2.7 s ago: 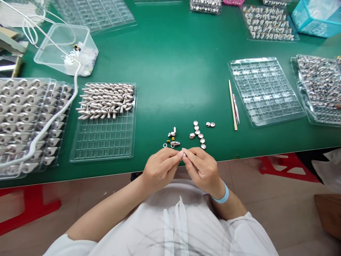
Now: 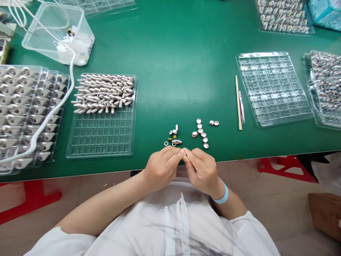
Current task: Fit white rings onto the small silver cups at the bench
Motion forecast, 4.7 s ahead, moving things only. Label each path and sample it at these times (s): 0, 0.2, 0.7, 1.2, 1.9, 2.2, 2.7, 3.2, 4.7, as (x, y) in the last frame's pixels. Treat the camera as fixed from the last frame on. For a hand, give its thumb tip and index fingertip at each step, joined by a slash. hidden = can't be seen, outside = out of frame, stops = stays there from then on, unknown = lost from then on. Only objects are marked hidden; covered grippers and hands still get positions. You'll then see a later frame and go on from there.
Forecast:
silver earbud shell with cap: (185, 154) (186, 154) (189, 159) (189, 158) (191, 161) stops
left hand: (178, 157)/(188, 155) (180, 159)/(188, 157) (181, 162)/(191, 162) (181, 161)/(190, 161) (181, 163)/(192, 163) (181, 163)/(191, 164) (183, 164)/(194, 164) (183, 165)/(193, 165) (182, 163)/(191, 165)
right hand: (187, 159)/(180, 149) (189, 160)/(183, 150) (194, 161)/(188, 155) (194, 160)/(188, 153) (193, 162)/(191, 159) (193, 163)/(192, 160) (194, 164)/(192, 160) stops

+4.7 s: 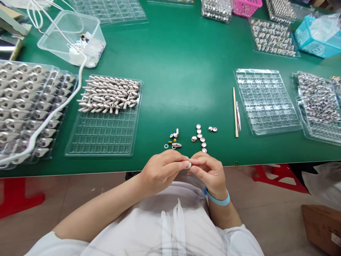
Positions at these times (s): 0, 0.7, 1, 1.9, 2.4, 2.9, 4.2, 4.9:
silver earbud shell with cap: (189, 165) (188, 165) (188, 164) (190, 160) (191, 161) (191, 164) (183, 161) (71, 102)
left hand: (182, 166)/(190, 167) (182, 166)/(190, 167) (183, 165)/(189, 167) (182, 162)/(194, 158) (181, 163)/(193, 159) (179, 166)/(188, 165) unknown
right hand: (191, 169)/(191, 163) (191, 169)/(189, 164) (190, 169)/(189, 164) (189, 164)/(189, 159) (189, 166)/(182, 155) (188, 168)/(182, 158) (188, 166)/(181, 154) (193, 160)/(188, 152)

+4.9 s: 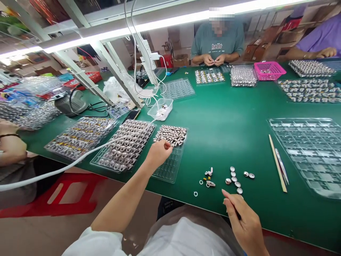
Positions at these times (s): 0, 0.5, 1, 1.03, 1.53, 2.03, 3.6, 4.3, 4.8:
silver earbud shell with cap: (168, 145) (173, 144) (178, 149) stops
silver earbud shell with yellow flex tab: (211, 184) (211, 184) (211, 184) (211, 184) (214, 187) (222, 199) hidden hidden (227, 199)
left hand: (171, 147)/(170, 148) (173, 147)/(171, 149) (180, 153)/(179, 150) (184, 156)/(183, 153) (204, 183)/(213, 178) (218, 200)/(223, 198) unknown
right hand: (228, 204)/(222, 192) (227, 205)/(220, 195) (223, 199)/(217, 191) (221, 197)/(215, 189) (218, 192)/(215, 190) (225, 203)/(223, 200) unknown

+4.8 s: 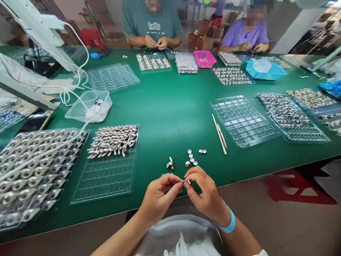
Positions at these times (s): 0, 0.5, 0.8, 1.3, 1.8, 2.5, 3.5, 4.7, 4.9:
silver earbud shell with yellow flex tab: (186, 182) (183, 183) (183, 184) (181, 187) (180, 190) (212, 175) (185, 189) (180, 182) (180, 181)
small round silver cup: (195, 163) (195, 163) (195, 163) (195, 163) (195, 163) (200, 173) (182, 176) stops
left hand: (183, 183)/(182, 185) (179, 183)/(180, 187) (177, 184)/(180, 189) (174, 186)/(175, 192) (174, 184)/(174, 193) (198, 177)/(198, 177) (184, 178)/(182, 175) (178, 184)/(185, 178) (178, 184)/(185, 178)
right hand: (190, 184)/(189, 185) (187, 185)/(184, 187) (187, 186)/(184, 188) (186, 188)/(181, 190) (186, 192)/(182, 191) (215, 176)/(214, 176) (189, 193)/(184, 191) (184, 181)/(184, 184) (184, 181)/(184, 185)

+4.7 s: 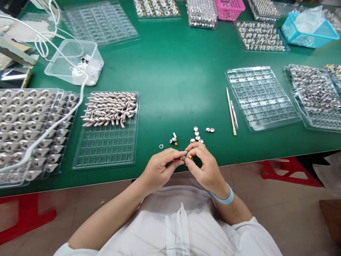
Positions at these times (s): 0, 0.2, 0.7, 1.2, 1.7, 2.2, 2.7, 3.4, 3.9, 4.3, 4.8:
silver earbud shell with yellow flex tab: (184, 159) (185, 158) (186, 160) (185, 159) (186, 159) (189, 160) (189, 162) stops
small round silver cup: (186, 154) (187, 154) (188, 157) (183, 157) (185, 158) (189, 159) (191, 162) (191, 163) (190, 163) (191, 162) (190, 159)
left hand: (181, 160)/(189, 155) (182, 160)/(190, 156) (183, 163)/(193, 158) (187, 159)/(189, 156) (189, 160)/(187, 160) (191, 161)/(192, 159) (189, 163)/(192, 161) (187, 166)/(191, 164) (185, 159)/(187, 160) (186, 159)/(189, 159) (189, 160)/(188, 162)
right hand: (188, 158)/(188, 162) (188, 158)/(188, 162) (188, 159)/(194, 164) (188, 161)/(189, 158) (189, 162)/(188, 156) (191, 160)/(190, 158) (189, 164)/(192, 160) (187, 166)/(190, 161) (194, 167)/(194, 155) (191, 166)/(190, 163) (196, 162)/(194, 157)

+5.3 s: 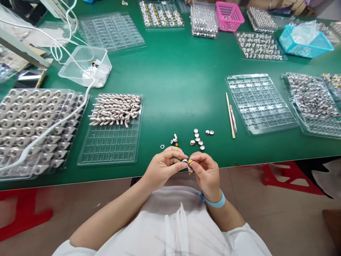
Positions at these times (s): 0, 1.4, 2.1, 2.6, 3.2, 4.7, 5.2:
silver earbud shell with yellow flex tab: (189, 167) (188, 160) (186, 161) (187, 162) (189, 165) (184, 158) (189, 158)
small round silver cup: (185, 161) (188, 158) (187, 158) (188, 159) (190, 161) (186, 153) (189, 154)
left hand: (188, 165)/(187, 160) (186, 161)/(188, 158) (185, 160)/(188, 157) (185, 161)/(189, 157) (187, 165)/(194, 164) (185, 155)/(184, 155) (189, 156)/(188, 156)
right hand: (192, 163)/(192, 161) (192, 165)/(191, 164) (194, 162)/(191, 161) (194, 162)/(189, 163) (193, 163)/(193, 165) (185, 166)/(191, 161) (194, 164)/(192, 159)

